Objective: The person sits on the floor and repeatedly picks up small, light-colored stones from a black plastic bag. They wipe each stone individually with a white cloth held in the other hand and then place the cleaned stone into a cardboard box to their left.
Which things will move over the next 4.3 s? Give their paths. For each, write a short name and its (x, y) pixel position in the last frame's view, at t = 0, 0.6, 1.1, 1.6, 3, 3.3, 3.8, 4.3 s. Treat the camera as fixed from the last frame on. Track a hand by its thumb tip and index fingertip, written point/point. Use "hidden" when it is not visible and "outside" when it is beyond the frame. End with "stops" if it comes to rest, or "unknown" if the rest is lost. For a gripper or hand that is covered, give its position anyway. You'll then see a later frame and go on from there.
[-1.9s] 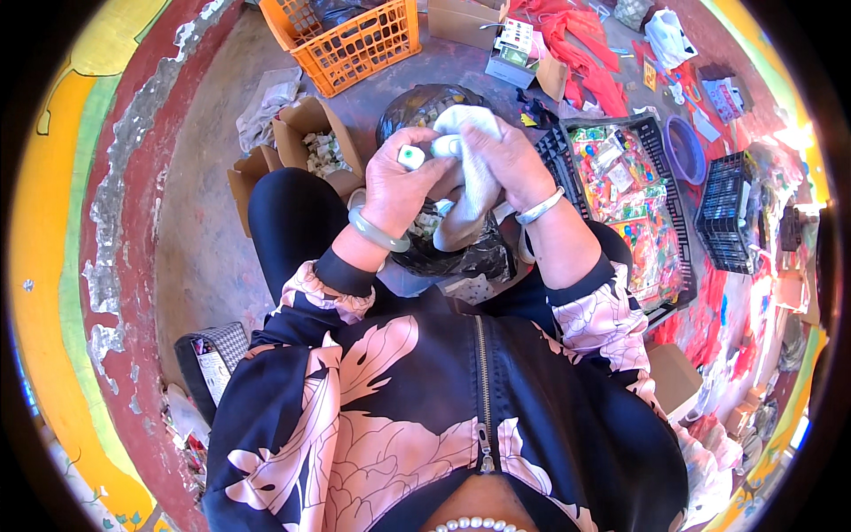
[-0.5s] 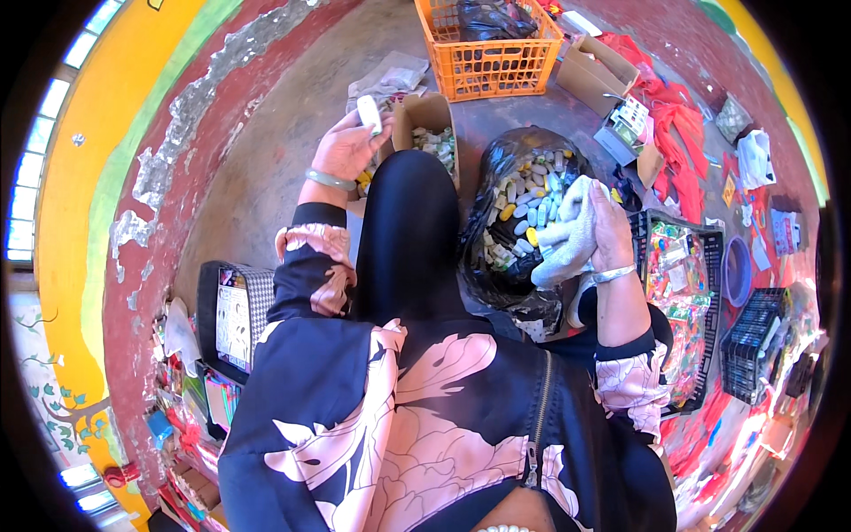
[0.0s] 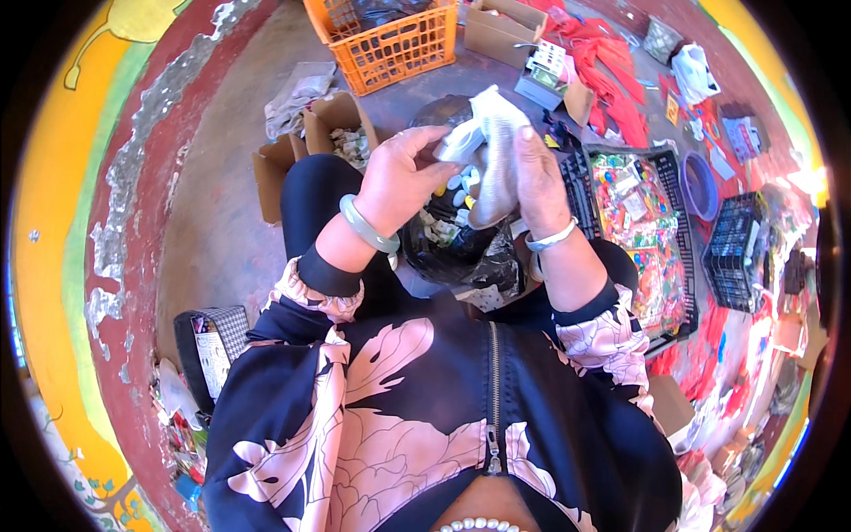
white cloth: (493, 149) (501, 199) (483, 178) (518, 182) (603, 173) (602, 173) (606, 167) (618, 173)
black plastic bag of small pieces: (459, 210) (459, 210) (459, 210) (459, 210) (471, 184) (466, 191) (459, 174) (462, 190)
small white oblong piece: hidden (479, 177) (465, 192) (246, 143) hidden hidden hidden hidden
left hand: (455, 170)/(453, 138) (471, 195)/(470, 171) (453, 193)/(465, 198) (246, 153)/(255, 154) (454, 242)/(450, 239) (447, 257)/(448, 251) (449, 187)/(446, 185) (450, 259)/(450, 251)
right hand: (521, 132)/(493, 124) (526, 123)/(505, 131) (477, 148)/(475, 145) (550, 121)/(535, 122) (651, 137)/(630, 126) (652, 135)/(633, 122) (660, 125)/(636, 117) (677, 132)/(649, 124)

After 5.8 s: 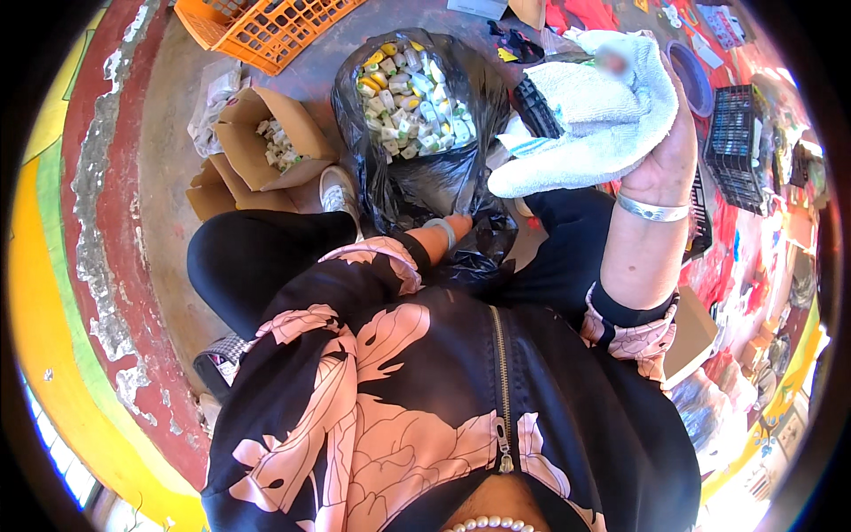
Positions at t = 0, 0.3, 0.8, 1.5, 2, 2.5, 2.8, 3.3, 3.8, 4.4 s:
white cloth: (596, 117) (586, 117) (564, 116) (552, 125) (441, 107) (462, 176) (483, 160) (513, 142) (528, 131) (524, 137)
small white piece: hidden hidden hidden (412, 106) (416, 121) (426, 153) (345, 140) (237, 147) hidden hidden
left hand: (470, 222)/(461, 220) (441, 164)/(432, 165) (383, 146)/(377, 144) (397, 101)/(403, 101) (424, 112)/(442, 100) (410, 171)/(424, 150) (308, 161)/(311, 137) (236, 144)/(238, 147) (391, 141)/(391, 129) (410, 154)/(407, 143)
right hand: (661, 64)/(635, 35) (652, 59)/(617, 43) (619, 49)/(577, 32) (593, 54)/(556, 51) (436, 118)/(442, 78) (435, 86)/(431, 90) (464, 67)/(451, 76) (535, 43)/(510, 51) (565, 50)/(531, 45) (559, 62)/(528, 60)

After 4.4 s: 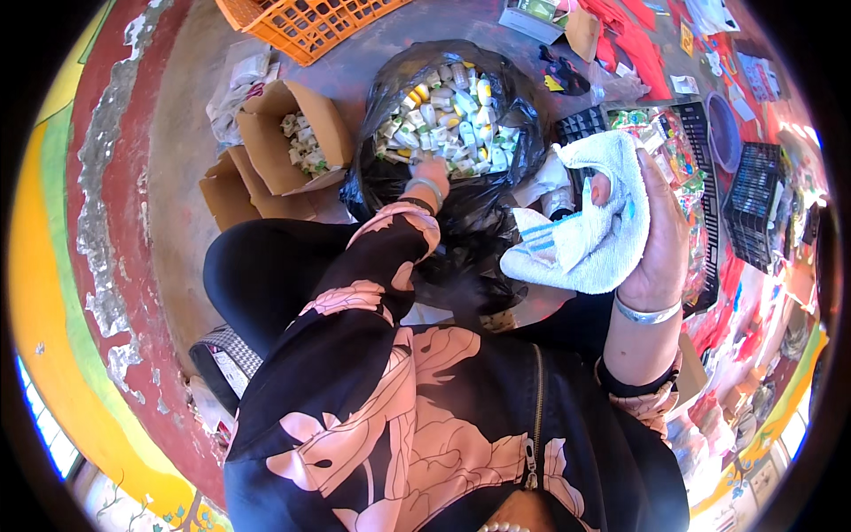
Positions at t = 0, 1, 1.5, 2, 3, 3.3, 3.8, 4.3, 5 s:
white cloth: (592, 223) (507, 245) (511, 238) (558, 220) (560, 230) (573, 230) (635, 236) (656, 232) (634, 229)
small white piece: hidden (493, 270) (462, 237) (291, 130) hidden hidden hidden hidden hidden
thin pale piece: hidden hidden hidden hidden hidden (413, 153) (456, 133) hidden hidden
left hand: (441, 173)/(439, 160) (481, 270)/(500, 268) (456, 257)/(459, 229) (288, 133)/(296, 132) (389, 177)/(385, 171) (414, 152)/(416, 154) (449, 139)/(462, 128) (560, 65)/(554, 69) (385, 142)/(379, 127)
right hand: (646, 155)/(614, 141) (509, 198)/(511, 192) (508, 197)/(502, 168) (603, 145)/(574, 134) (609, 163)/(576, 150) (625, 163)/(590, 149) (712, 181)/(685, 157) (731, 184)/(708, 162) (707, 170)/(676, 144)

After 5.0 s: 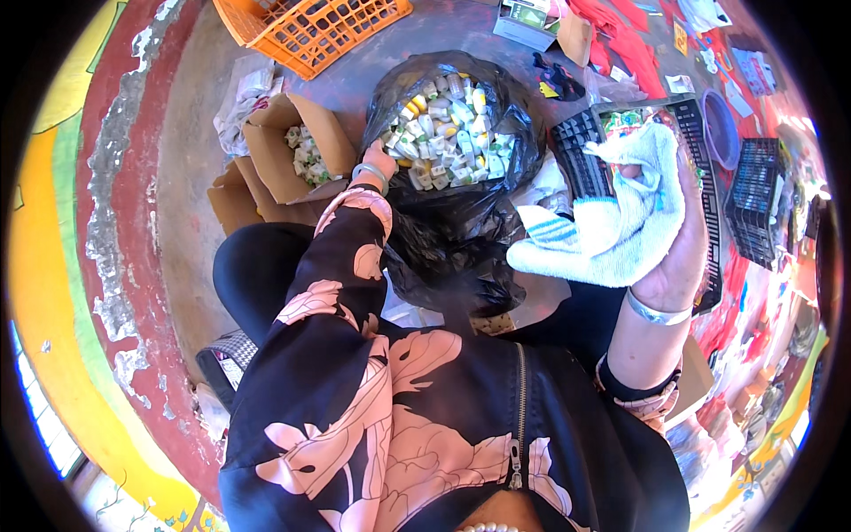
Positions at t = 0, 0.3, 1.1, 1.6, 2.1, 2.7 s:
white cloth: (614, 219) (607, 221) (589, 228) (582, 228) (580, 223) (593, 231)
green plastic ring toy: hidden (411, 147) (411, 147) (411, 147) (424, 131) (470, 141)
left hand: (385, 154)/(380, 139) (361, 118)/(336, 100) (456, 173)/(452, 151) (409, 155)/(404, 144) (422, 124)/(433, 116) (465, 164)/(465, 101)
right hand: (685, 156)/(651, 132) (669, 153)/(632, 129) (657, 159)/(616, 143) (645, 163)/(607, 145) (633, 153)/(595, 138) (617, 163)/(595, 154)

